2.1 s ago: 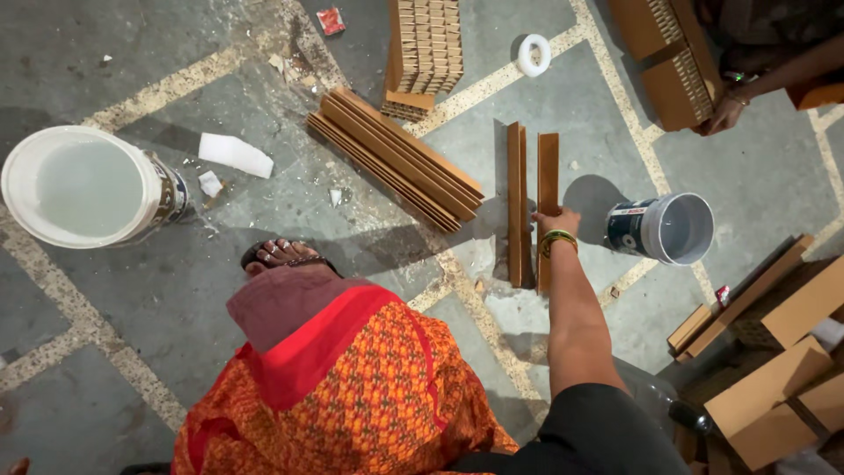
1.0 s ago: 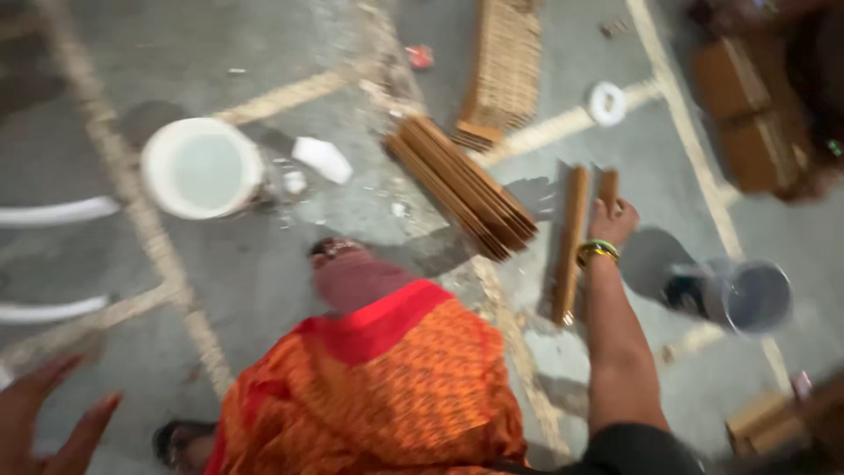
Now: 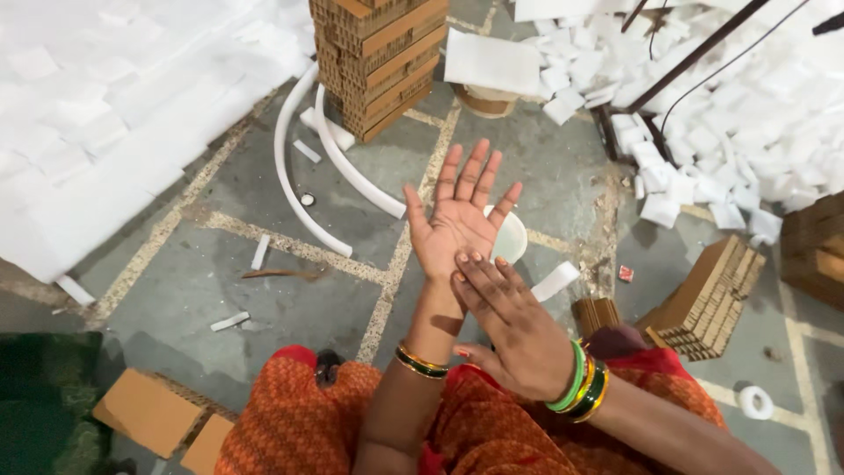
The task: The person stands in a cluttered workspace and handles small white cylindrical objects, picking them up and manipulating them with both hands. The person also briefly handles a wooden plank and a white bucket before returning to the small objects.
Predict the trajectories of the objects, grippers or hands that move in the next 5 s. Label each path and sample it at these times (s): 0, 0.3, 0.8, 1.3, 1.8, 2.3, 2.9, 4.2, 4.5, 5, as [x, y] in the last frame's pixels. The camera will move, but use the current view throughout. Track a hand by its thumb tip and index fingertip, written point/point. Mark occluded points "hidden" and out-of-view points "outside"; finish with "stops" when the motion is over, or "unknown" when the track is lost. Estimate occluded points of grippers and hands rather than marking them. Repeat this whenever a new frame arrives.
left hand: [405, 188]/[460, 147] [392, 200]/[458, 155] [407, 194]/[466, 145] [522, 228]/[568, 197] [522, 268]/[556, 247] [477, 238]/[517, 266] [422, 204]/[447, 180] [660, 222]/[669, 226] [530, 226]/[565, 228] [502, 242]/[514, 222]
right hand: [456, 348]/[458, 273] [457, 309]/[448, 249] [469, 315]/[475, 242] [568, 204]/[588, 146] [551, 203]/[549, 167] [486, 239]/[482, 191] [417, 295]/[415, 245] [656, 256]/[683, 247] [604, 227]/[601, 220] [532, 234]/[532, 232]

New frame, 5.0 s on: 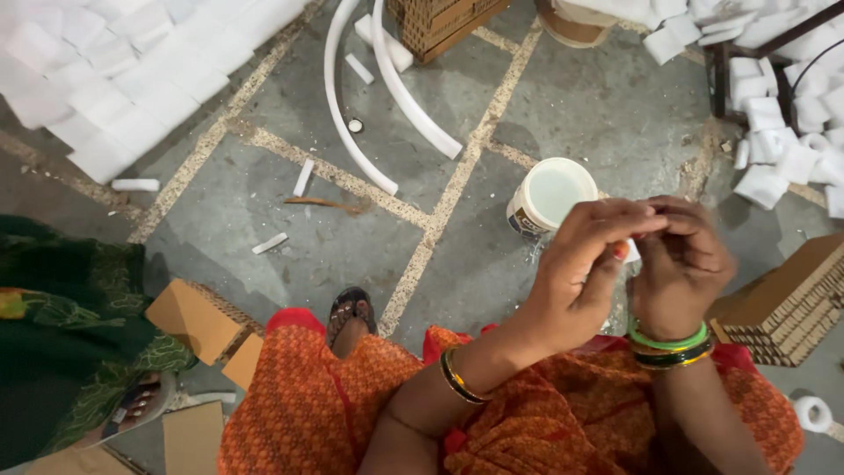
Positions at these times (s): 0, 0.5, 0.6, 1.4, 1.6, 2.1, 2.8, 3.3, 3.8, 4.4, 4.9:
left hand: [623, 246]/[650, 229] [586, 231]/[610, 207] [581, 231]/[606, 209] [575, 222]/[591, 231] [579, 207]/[601, 222] [602, 217]/[609, 198] [603, 206]/[603, 205] [529, 200]/[588, 193] [500, 190]/[573, 153] [488, 172]/[579, 158] [526, 199]/[593, 165]
right hand: [644, 229]/[648, 229] [624, 224]/[622, 222] [623, 227]/[620, 228] [633, 248]/[623, 240] [663, 239]/[639, 247] [709, 225]/[653, 205] [711, 238]/[667, 194] [626, 231]/[621, 213] [588, 247]/[580, 206] [602, 246]/[591, 196] [600, 235]/[605, 214]

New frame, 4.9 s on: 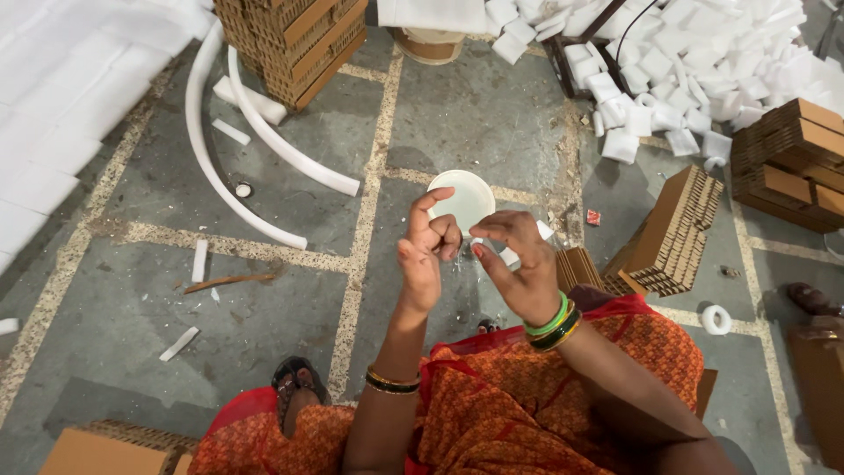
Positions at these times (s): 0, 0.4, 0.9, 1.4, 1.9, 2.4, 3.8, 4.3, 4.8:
left hand: [394, 246]/[451, 192] [463, 280]/[472, 200] [385, 259]/[445, 194] [431, 284]/[466, 204] [442, 280]/[469, 201] [357, 208]/[448, 189] [379, 202]/[465, 208] [394, 203]/[475, 220] [406, 213]/[481, 226]
right hand: [479, 251]/[474, 232] [476, 252]/[479, 240] [481, 258]/[469, 246] [469, 255]/[467, 243] [477, 254]/[481, 247] [456, 256]/[457, 241] [461, 263]/[459, 248] [464, 274]/[455, 254] [467, 253]/[469, 246]

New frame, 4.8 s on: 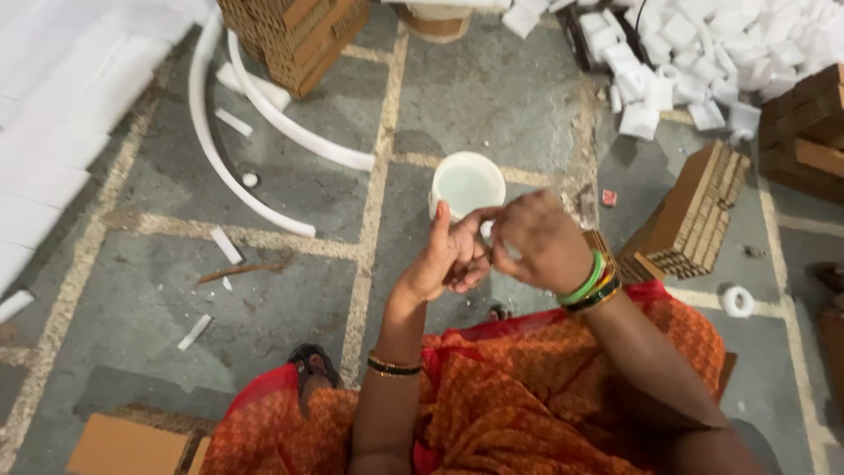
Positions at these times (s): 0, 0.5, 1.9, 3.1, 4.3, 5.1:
left hand: [433, 204]/[509, 214] [410, 194]/[499, 199] [440, 201]/[497, 199] [427, 200]/[475, 185] [462, 197]/[473, 212] [493, 213]/[498, 201]
right hand: [496, 243]/[498, 236] [505, 230]/[491, 218] [477, 268]/[479, 261] [533, 220]/[514, 232] [505, 237]/[503, 198] [500, 231]/[496, 188]

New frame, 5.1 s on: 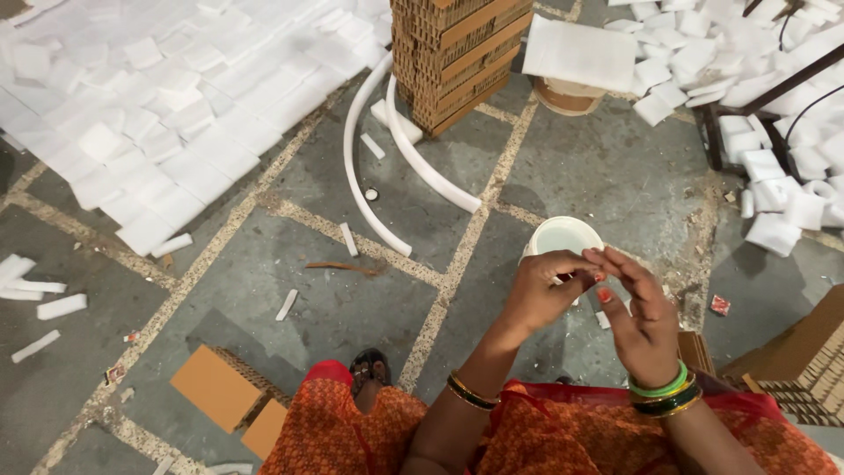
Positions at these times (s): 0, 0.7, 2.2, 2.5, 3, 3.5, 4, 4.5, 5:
left hand: [595, 277]/[602, 267] [488, 243]/[565, 244] [576, 266]/[579, 254] [558, 261]/[554, 268] [578, 261]/[568, 262] [568, 261]/[553, 261] [568, 265]/[560, 256] [594, 256]/[582, 247] [524, 230]/[547, 249]
right hand: [601, 292]/[607, 250] [804, 290]/[690, 234] [606, 280]/[598, 259] [573, 284]/[564, 270] [590, 282]/[587, 263] [592, 288]/[593, 267] [580, 278]/[584, 263] [600, 266]/[607, 253] [711, 266]/[695, 268]

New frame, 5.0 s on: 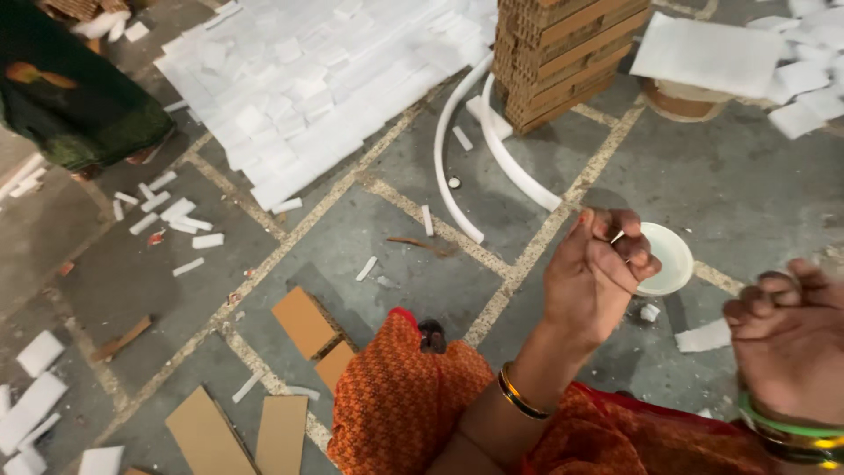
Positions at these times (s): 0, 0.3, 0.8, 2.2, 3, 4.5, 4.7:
left hand: [593, 220]/[614, 241] [682, 279]/[684, 297] [721, 334]/[729, 311] [692, 299]/[663, 316] [710, 320]/[703, 324] [615, 230]/[649, 219] [606, 225]/[614, 197]
right hand: [822, 294]/[800, 292] [812, 302]/[791, 314] [837, 309]/[779, 302] [771, 299]/[757, 287] [792, 301]/[756, 293] [612, 308]/[610, 263] [639, 290]/[624, 257]

